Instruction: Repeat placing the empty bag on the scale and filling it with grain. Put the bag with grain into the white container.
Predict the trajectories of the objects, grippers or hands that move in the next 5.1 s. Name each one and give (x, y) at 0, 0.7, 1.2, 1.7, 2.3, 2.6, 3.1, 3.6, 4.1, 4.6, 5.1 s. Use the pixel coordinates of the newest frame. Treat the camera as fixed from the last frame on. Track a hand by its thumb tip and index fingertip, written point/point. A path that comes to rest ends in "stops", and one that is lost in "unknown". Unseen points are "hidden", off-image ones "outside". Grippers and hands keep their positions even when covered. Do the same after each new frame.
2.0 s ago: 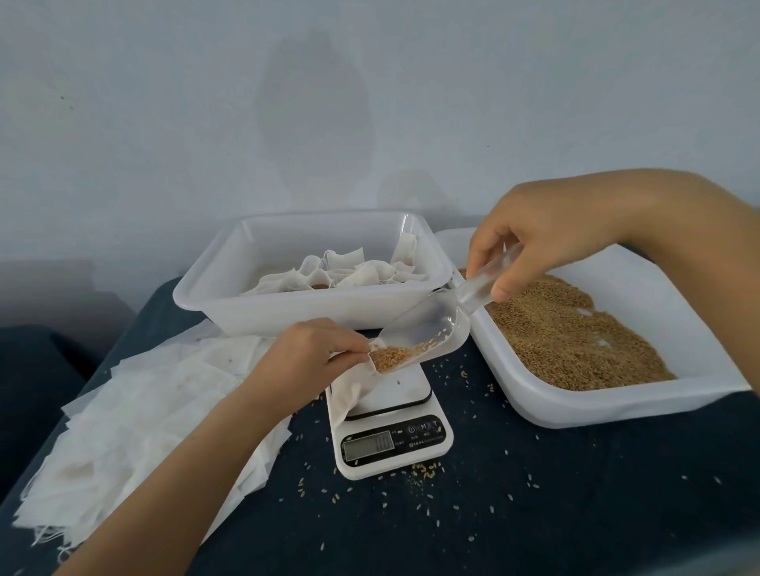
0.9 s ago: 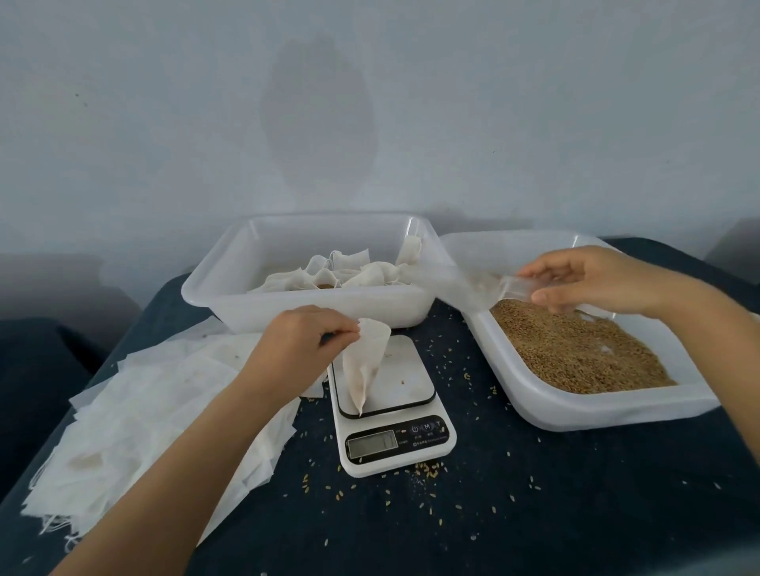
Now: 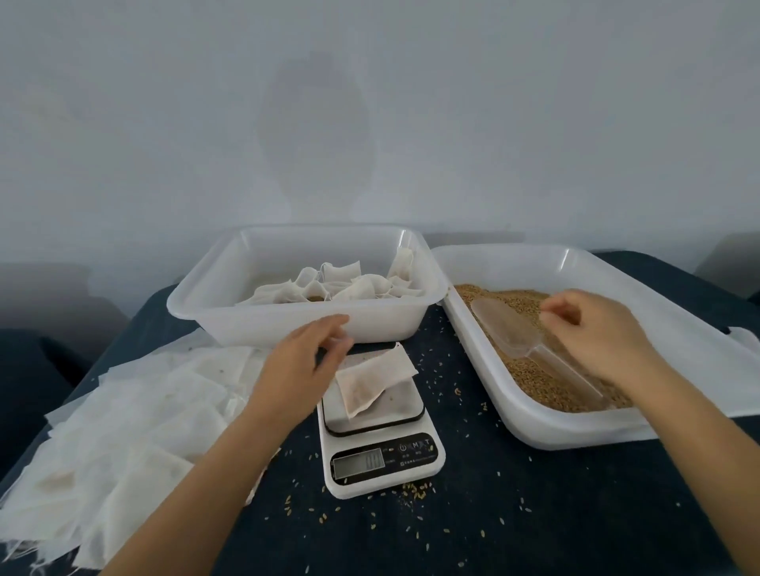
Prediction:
small white drawstring bag: (373, 379) (373, 379) (373, 379) (370, 380) (380, 307) (381, 242) (373, 276) hidden hidden hidden hidden
small white drawstring bag: hidden hidden hidden hidden hidden hidden hidden (236, 388) (311, 397) (331, 394) (349, 406)
left hand: (347, 338)/(351, 318) (296, 389)/(295, 423) (293, 395)/(291, 398) (296, 395)/(293, 399) (289, 403)/(283, 376) (276, 393)/(284, 383) (268, 417)/(282, 394) (251, 380)/(242, 392) (288, 390)/(289, 398) (299, 404)/(315, 400) (347, 435)/(357, 391)
right hand: (538, 314)/(531, 306) (442, 370)/(446, 392) (433, 381)/(428, 379) (384, 350)/(404, 357) (381, 272)/(361, 280) (402, 221)/(383, 226) (381, 279)/(380, 283) (331, 289)/(316, 279) (296, 385)/(299, 383) (328, 366)/(324, 358) (340, 365)/(322, 366)

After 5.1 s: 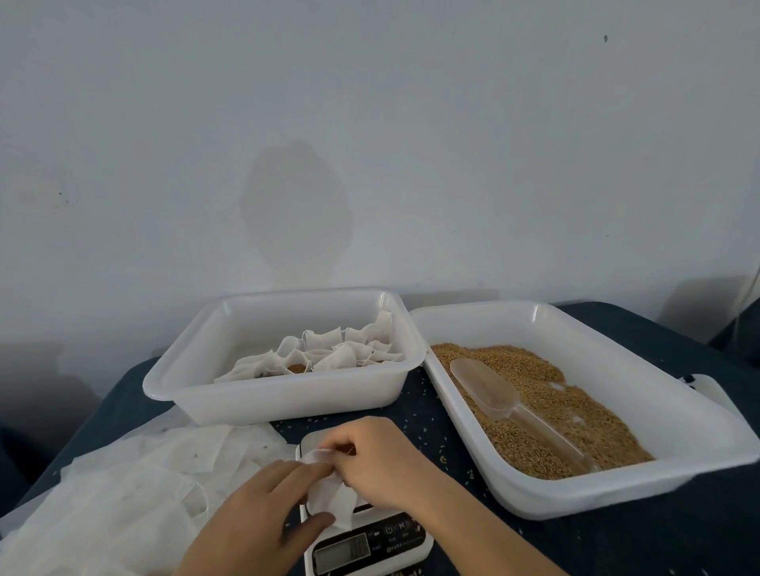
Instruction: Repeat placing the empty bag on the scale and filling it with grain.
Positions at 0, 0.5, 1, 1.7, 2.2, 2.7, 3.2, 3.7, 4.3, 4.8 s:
clear plastic scoop: (513, 407) (513, 407) (496, 402) (523, 408) (526, 385) (521, 403) (503, 387) (502, 367) (419, 418) (429, 419)
small white drawstring bag: (332, 490) (341, 497) (336, 485) (336, 483) (336, 473) (335, 482) (333, 476) (323, 461) (319, 458) (323, 467)
left hand: (330, 526)/(340, 474) (342, 481)/(326, 481) (325, 476)/(329, 466) (329, 470)/(330, 463) (329, 457)/(333, 464) (330, 468)/(336, 471) (327, 459)/(338, 461) (311, 443)/(324, 444) (319, 432)/(324, 434) (339, 433)/(345, 433)
right hand: (322, 444)/(305, 446) (341, 456)/(322, 453) (494, 429)/(500, 419) (542, 421)/(543, 415) (540, 383)/(553, 393) (543, 397)/(554, 411) (511, 391)/(522, 402) (519, 380)/(510, 375) (452, 427)/(427, 403) (461, 425)/(433, 406)

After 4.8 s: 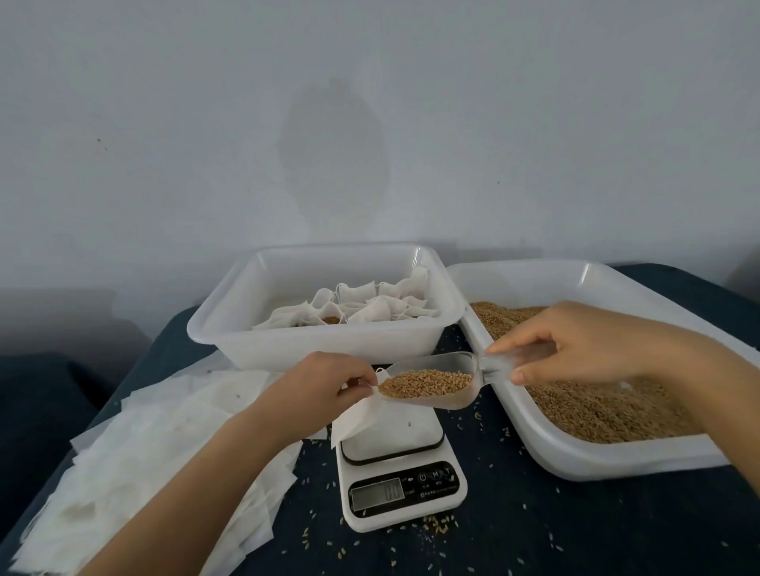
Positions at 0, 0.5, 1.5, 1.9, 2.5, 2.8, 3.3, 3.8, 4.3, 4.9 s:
clear plastic scoop: (468, 374) (462, 362) (454, 344) (443, 332) (505, 298) (550, 352) (552, 367) stops
small white drawstring bag: (357, 414) (357, 413) (363, 414) (366, 414) (368, 405) (384, 413) (393, 419) stops
left hand: (374, 383)/(379, 383) (377, 385)/(381, 378) (384, 390)/(392, 385) (381, 390)/(387, 385) (365, 382)/(366, 381) (403, 372)/(402, 372) (343, 389)/(345, 368) (315, 413)/(318, 447) (319, 414)/(314, 451) (321, 416)/(317, 451)
right hand: (503, 382)/(474, 361) (499, 363)/(477, 348) (487, 338)/(473, 321) (473, 323)/(460, 302) (540, 318)/(532, 298) (545, 354)/(569, 370) (540, 326)/(532, 338) (450, 399)/(446, 405) (449, 397)/(440, 411) (402, 391)/(415, 404)

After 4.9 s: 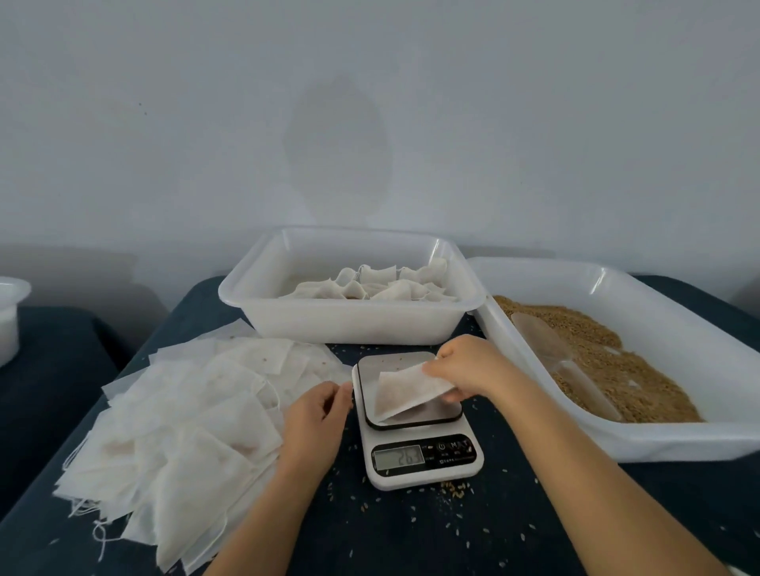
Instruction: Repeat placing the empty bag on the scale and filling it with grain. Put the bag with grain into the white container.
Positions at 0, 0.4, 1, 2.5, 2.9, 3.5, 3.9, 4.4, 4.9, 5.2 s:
small white drawstring bag: (410, 390) (401, 310) (322, 252) hidden hidden hidden hidden hidden hidden hidden
small white drawstring bag: hidden hidden hidden hidden (317, 400) (332, 387) (351, 390) (393, 352) (395, 372) (406, 358)
left hand: (346, 381)/(340, 414) (316, 406)/(313, 379) (294, 387)/(294, 376) (284, 388)/(292, 382) (302, 357)/(314, 360) (291, 362)/(299, 357) (322, 389)/(323, 380) (382, 325)/(377, 310) (386, 332)/(396, 323) (389, 343)/(413, 341)
right hand: (424, 365)/(437, 377) (399, 281)/(386, 280) (331, 235)/(322, 236) (378, 397)/(364, 386) (330, 403)/(330, 360) (352, 378)/(345, 363) (363, 368)/(354, 355) (411, 339)/(418, 316) (380, 340)/(392, 342) (407, 334)/(406, 326)

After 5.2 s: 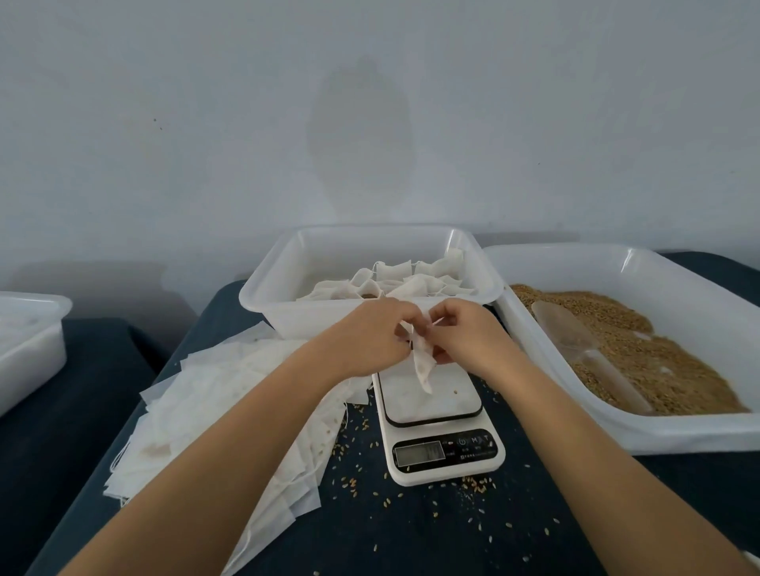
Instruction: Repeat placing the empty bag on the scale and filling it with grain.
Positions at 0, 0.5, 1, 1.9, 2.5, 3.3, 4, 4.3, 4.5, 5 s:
clear plastic scoop: (585, 352) (585, 352) (585, 352) (588, 345) (641, 353) (598, 349) (581, 304) (521, 307) (481, 349) (475, 362)
small white drawstring bag: (422, 356) (415, 368) (418, 376) (415, 350) (411, 389) (412, 386) (408, 371) (372, 362) (363, 379) (372, 401)
left hand: (404, 343)/(428, 339) (428, 350)/(413, 346) (412, 356)/(405, 357) (406, 342)/(405, 345) (420, 364)/(415, 368) (414, 360)/(415, 365) (401, 347)/(404, 351) (369, 340)/(373, 344) (363, 357)/(368, 363) (380, 368)/(385, 371)
right hand: (422, 332)/(420, 324) (418, 349)/(419, 327) (420, 355)/(414, 343) (596, 352)/(605, 354) (668, 344)/(683, 359) (596, 344)/(605, 358) (598, 314)/(583, 289) (547, 326)/(530, 296) (511, 362)/(485, 331) (506, 366)/(471, 342)

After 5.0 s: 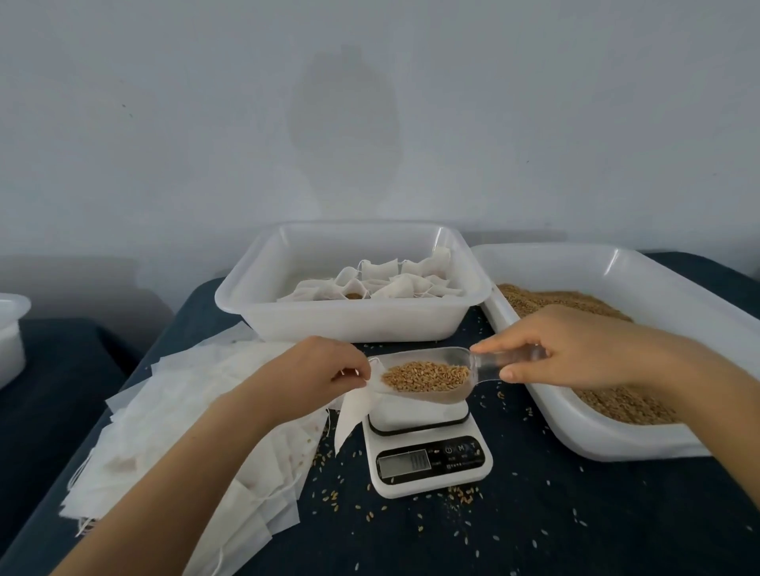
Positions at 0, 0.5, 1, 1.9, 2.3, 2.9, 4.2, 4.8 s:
clear plastic scoop: (463, 369) (455, 363) (447, 360) (488, 321) (591, 330) (576, 369) stops
small white drawstring bag: (355, 410) (359, 414) (359, 416) (365, 386) (404, 383) (415, 383) (415, 383) (408, 384)
left hand: (364, 375)/(368, 378) (376, 381)/(380, 382) (374, 380)/(381, 383) (354, 352)/(358, 359) (415, 335)/(415, 345) (383, 353)/(387, 330) (344, 393)/(348, 400) (341, 389)/(353, 407)
right hand: (495, 373)/(459, 348) (484, 358)/(451, 348) (473, 350)/(442, 340) (531, 344)/(500, 309) (592, 337)/(594, 328) (588, 349)/(581, 336) (464, 377)/(456, 377) (415, 358)/(431, 356)

